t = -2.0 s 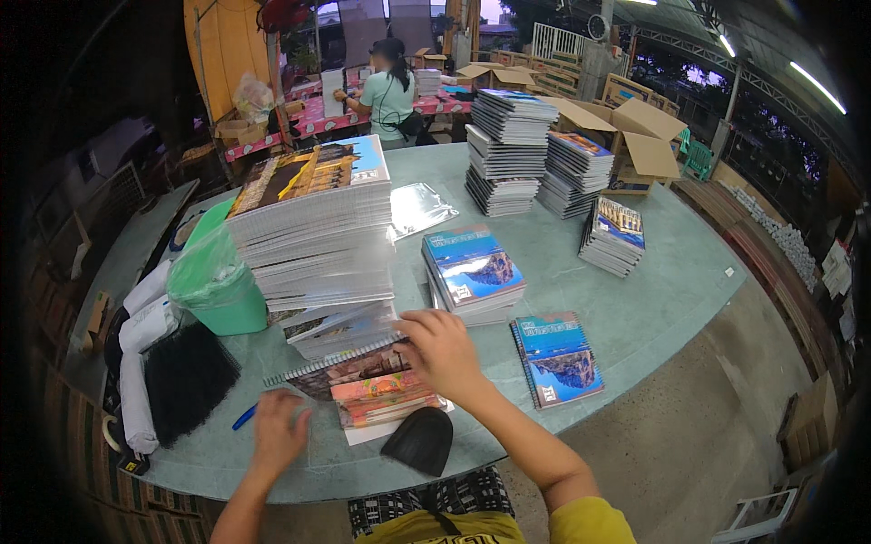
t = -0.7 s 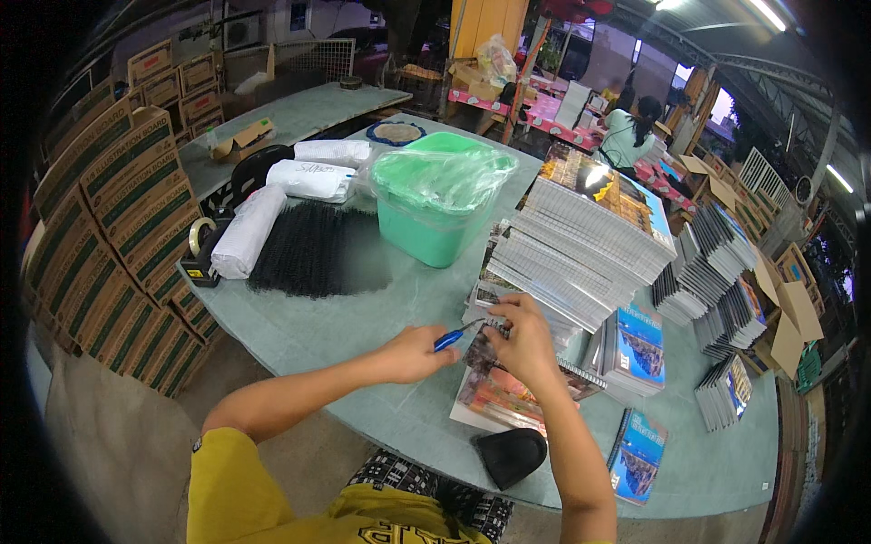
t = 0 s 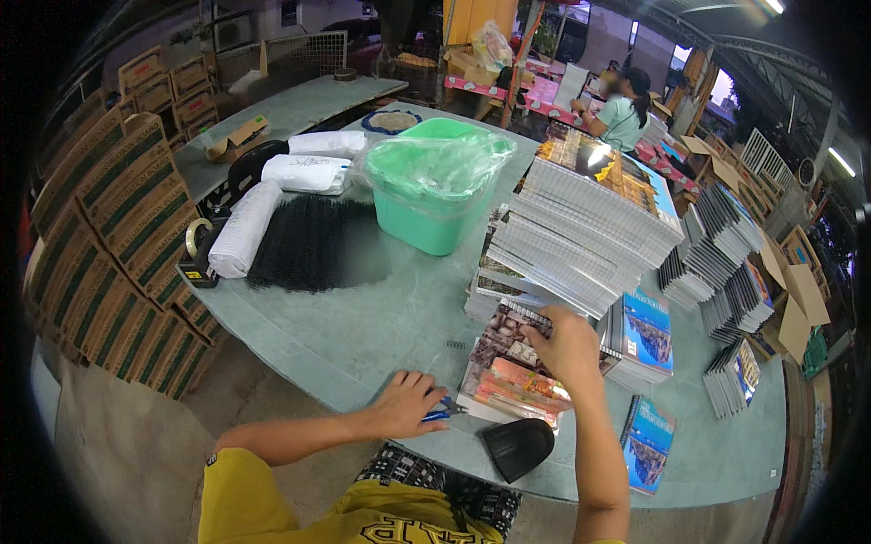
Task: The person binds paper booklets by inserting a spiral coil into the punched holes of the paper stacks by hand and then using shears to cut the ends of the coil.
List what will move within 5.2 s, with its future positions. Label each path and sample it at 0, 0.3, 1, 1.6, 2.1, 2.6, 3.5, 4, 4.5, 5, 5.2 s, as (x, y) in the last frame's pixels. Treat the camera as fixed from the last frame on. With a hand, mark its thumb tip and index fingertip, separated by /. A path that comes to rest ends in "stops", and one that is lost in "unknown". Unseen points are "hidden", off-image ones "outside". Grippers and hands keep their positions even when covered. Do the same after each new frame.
blue-handled cutting pliers: (441, 408) (438, 404) (424, 402) (419, 332) (429, 328) (433, 330) (419, 338) stops
blue-covered spiral booklet: (520, 354) (515, 353) (546, 360) (645, 456) (653, 447) stops
bundle of punched booklets: hidden hidden hidden hidden hidden (654, 325) (719, 364) (631, 365) (561, 366) (543, 359) (545, 362)
left hand: (443, 418)/(445, 388) (455, 343)/(460, 333) (417, 419)/(432, 393) (420, 345)/(413, 321) (426, 340)/(421, 319) (428, 343)/(424, 323) (592, 404)/(592, 355) (593, 358)/(608, 341) (507, 333)/(496, 281) (328, 250)/(319, 257) (341, 266)/(323, 269)
right hand: (525, 331)/(542, 318) (528, 341)/(548, 340) (563, 371)/(570, 359) (626, 427)/(651, 420) (633, 410)/(652, 395) (609, 366)/(611, 350) (754, 417)/(763, 391) (603, 403)/(639, 370) (597, 375)/(612, 352) (613, 358)/(602, 360) (621, 365)/(607, 364)

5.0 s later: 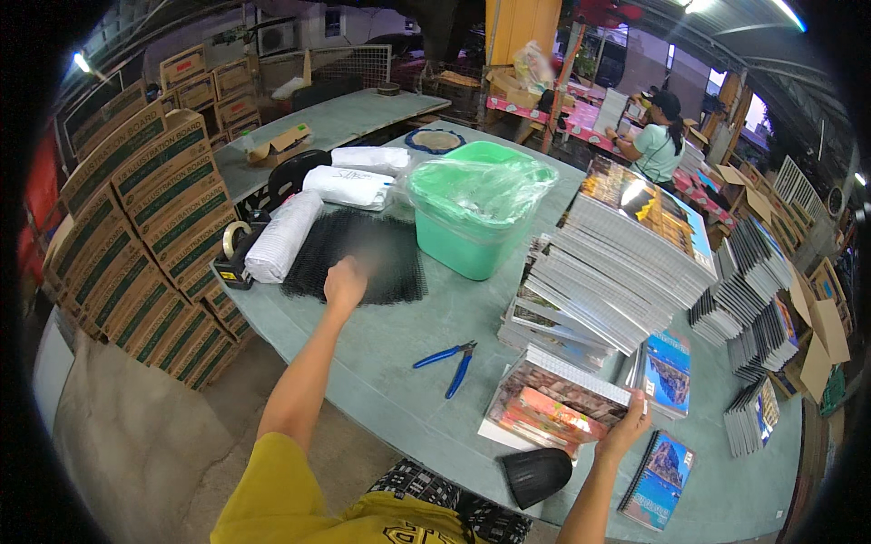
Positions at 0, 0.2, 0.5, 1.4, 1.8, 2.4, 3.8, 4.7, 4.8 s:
black rubber pad: (536, 475) (536, 475) (536, 475) (536, 475) (536, 475) (536, 475) (520, 347) (565, 415) (575, 392)
blue-covered spiral booklet: hidden hidden (548, 384) (588, 398) (587, 400) (587, 400) (558, 385) (569, 385) (588, 409)
bundle of punched booklets: (572, 392) (574, 395) (614, 383) stops
black spiral coil: hidden (356, 270) (326, 238) (436, 384) (506, 357) (459, 342) (483, 329) (521, 340) (482, 335)
left hand: (368, 265)/(359, 270) (379, 281)/(362, 283) (336, 239)/(327, 240) (521, 364)/(517, 353) (524, 357)/(517, 342) (494, 360)/(494, 349) (509, 344)/(522, 319) (557, 400)/(568, 383) (562, 394)/(579, 376)
right hand: (639, 394)/(628, 395) (646, 402)/(632, 400) (588, 382)/(608, 361) (538, 363)/(541, 351) (536, 369)/(538, 363) (526, 361)/(537, 356) (571, 392)/(577, 390) (608, 411)/(602, 405) (604, 414)/(598, 407)

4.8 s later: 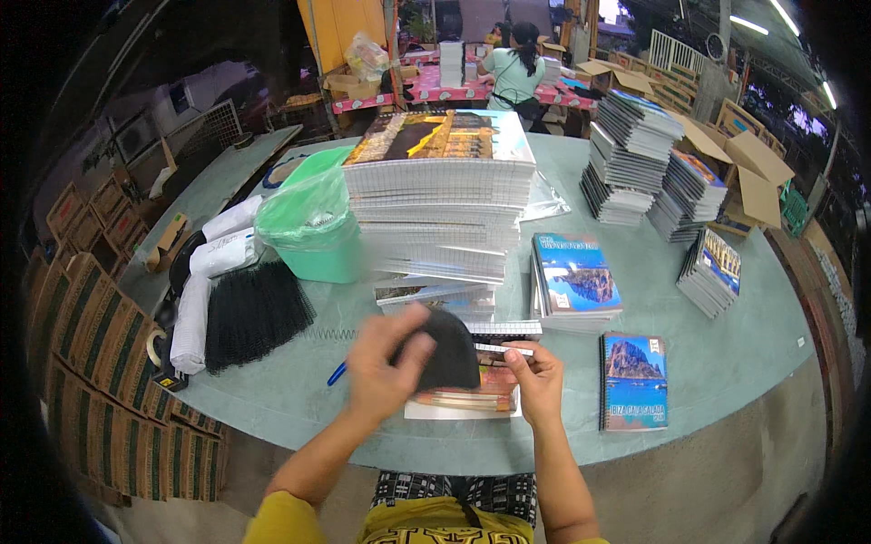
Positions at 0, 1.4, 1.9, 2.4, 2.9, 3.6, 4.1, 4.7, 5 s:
blue-handled cutting pliers: (338, 371) (338, 371) (338, 371) (338, 371) (339, 364) (354, 348) (351, 356) (244, 181) (317, 324)
black rubber pad: (442, 350) (478, 426) (472, 430) stops
blue-covered spiral booklet: (490, 354) (443, 357) (436, 347) (434, 347) (469, 346) (472, 350) (475, 350) (474, 355) (441, 359)
black spiral coil: (347, 335) (429, 347) (424, 337) (428, 329) (449, 333) (451, 338) (458, 337) (463, 354) (439, 360)
left hand: (439, 355)/(443, 331) (474, 419)/(482, 392) (522, 369)/(519, 358) (512, 381)/(504, 362) (345, 379)/(342, 358) (374, 365)/(369, 347) (371, 370)/(372, 366) (265, 177)/(255, 167) (328, 335)/(319, 312)
right hand: (508, 352)/(503, 347) (493, 365)/(494, 346) (514, 364)/(505, 357) (516, 359)/(516, 343) (390, 335)/(386, 314) (390, 337)/(378, 322) (391, 334)/(397, 321) (384, 355)/(388, 347) (440, 369)/(436, 354)

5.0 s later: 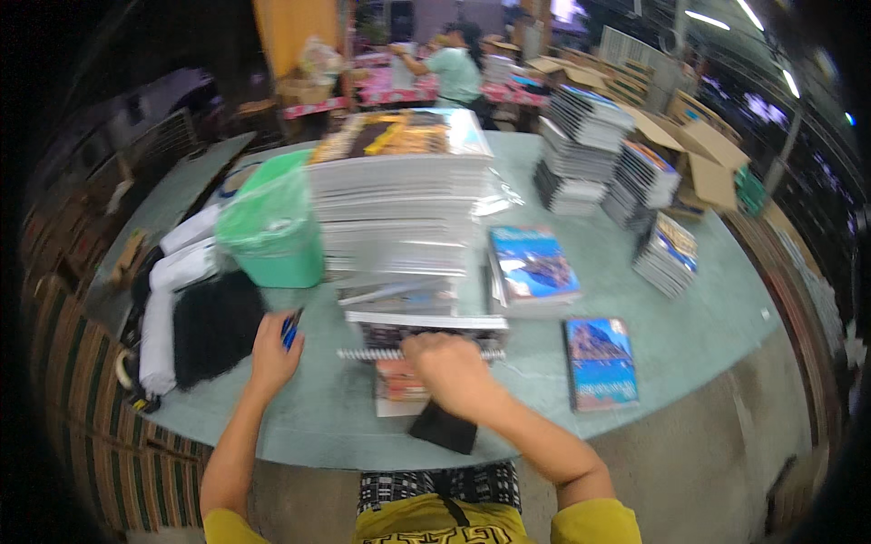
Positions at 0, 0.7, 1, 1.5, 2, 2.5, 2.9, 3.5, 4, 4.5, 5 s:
blue-handled cutting pliers: (290, 328) (312, 370) (312, 371) (298, 380) stops
blue-covered spiral booklet: (415, 355) (604, 366) stops
blue-covered spiral booklet: hidden hidden hidden hidden hidden (467, 332) (450, 344) (453, 340) (447, 330) (447, 338) (441, 336)
black spiral coil: (415, 355) (580, 379) (585, 369) hidden hidden hidden hidden hidden hidden hidden hidden
black spiral coil: hidden hidden hidden hidden (197, 347) (162, 314) (337, 399) (321, 398) (345, 337) (356, 342) (352, 340)
left hand: (301, 338)/(290, 316) (318, 379)/(303, 360) (317, 379)/(301, 362) (212, 343)/(197, 342) (205, 346)/(199, 353) (166, 304)/(165, 299) (358, 315)/(361, 324) (327, 317)/(340, 322) (353, 339)/(351, 327) (358, 340)/(355, 333) (346, 348)/(343, 338)
right hand: (416, 363)/(411, 349) (639, 375)/(642, 371) (651, 374)/(656, 380) (592, 375)/(544, 393) outside (517, 300)/(533, 291) (529, 322)/(527, 311) (398, 361)/(389, 337) (368, 335)/(389, 321) (377, 344)/(376, 328) (372, 340)/(377, 327)

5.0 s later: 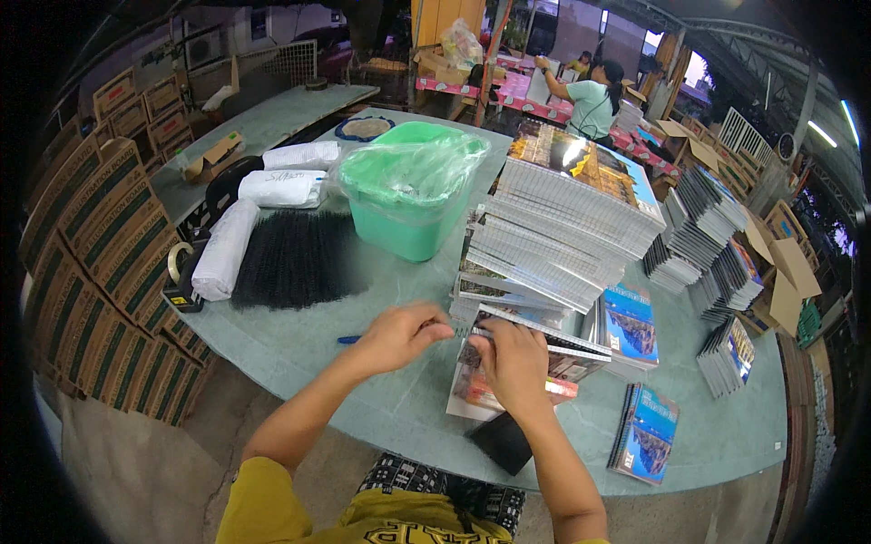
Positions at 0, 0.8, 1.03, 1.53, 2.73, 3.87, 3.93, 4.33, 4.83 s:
black rubber pad: (501, 442) (511, 454) (465, 340) (468, 334) (537, 395) (535, 444) (519, 454) (498, 442) (498, 442)
blue-covered spiral booklet: (544, 358) (540, 359) (511, 347) (513, 355) (526, 354) (520, 369) (522, 360) (538, 366) (517, 350)
black spiral coil: (455, 330) (434, 332) (413, 303) (432, 314) (492, 327) (498, 358) (505, 344) (498, 346) (509, 334)
left hand: (448, 337)/(445, 325) (511, 438)/(522, 406) (472, 378)/(479, 347) (466, 354)/(483, 333) (529, 372)/(545, 352) (531, 440)/(553, 422) (519, 446)/(538, 427) (539, 371)/(551, 355) (584, 393)/(589, 378)
right hand: (477, 338)/(488, 327) (494, 342)/(505, 327) (547, 354)/(551, 352) (543, 362)/(546, 362) (574, 364)/(572, 358) (602, 386)/(558, 366) (585, 384)/(555, 365) (562, 379)/(566, 365) (566, 382)/(562, 377)

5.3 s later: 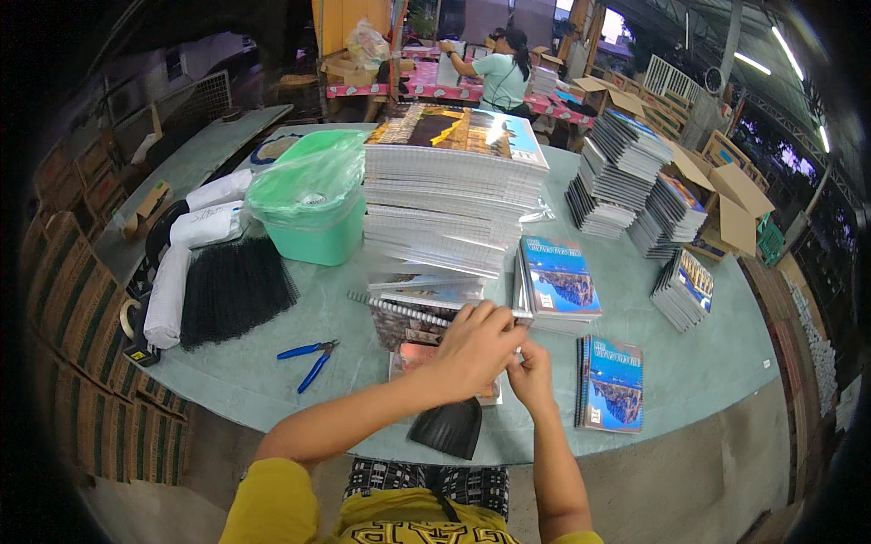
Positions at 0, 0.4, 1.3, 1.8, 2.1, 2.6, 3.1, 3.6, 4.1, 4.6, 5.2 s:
blue-handled cutting pliers: (313, 358) (313, 356) (341, 333) (317, 315) (297, 243) (295, 298) (310, 341) (312, 343) (311, 344) (300, 349) (300, 349)
blue-covered spiral booklet: (433, 329) (442, 350) (424, 342) (425, 341) (402, 350) (457, 335) (618, 387) stops
bundle of punched booklets: hidden hidden hidden hidden hidden hidden (557, 274) (557, 274) (558, 278) (628, 239) (496, 302)
black spiral coil: (425, 317) (429, 338) (446, 326) (453, 337) (426, 340) (456, 338) (581, 384) hidden hidden hidden hidden
left hand: (513, 358)/(514, 342) (309, 378)/(312, 345) (362, 352)/(367, 349) (352, 334)/(352, 332) (320, 247)/(311, 241) (301, 307)/(292, 287) (316, 349)/(301, 329) (317, 352)/(302, 333) (318, 352)/(303, 334) (400, 347)/(377, 300) (485, 303)/(504, 258)
right hand: (503, 353)/(498, 338) (393, 350)/(389, 327) (386, 318)/(389, 305) (381, 337)/(382, 325) (421, 354)/(418, 336) (487, 348)/(481, 331) (589, 377)/(604, 362) (543, 321)/(543, 294) (542, 320)/(533, 306) (680, 291)/(689, 271) (532, 376)/(565, 340)

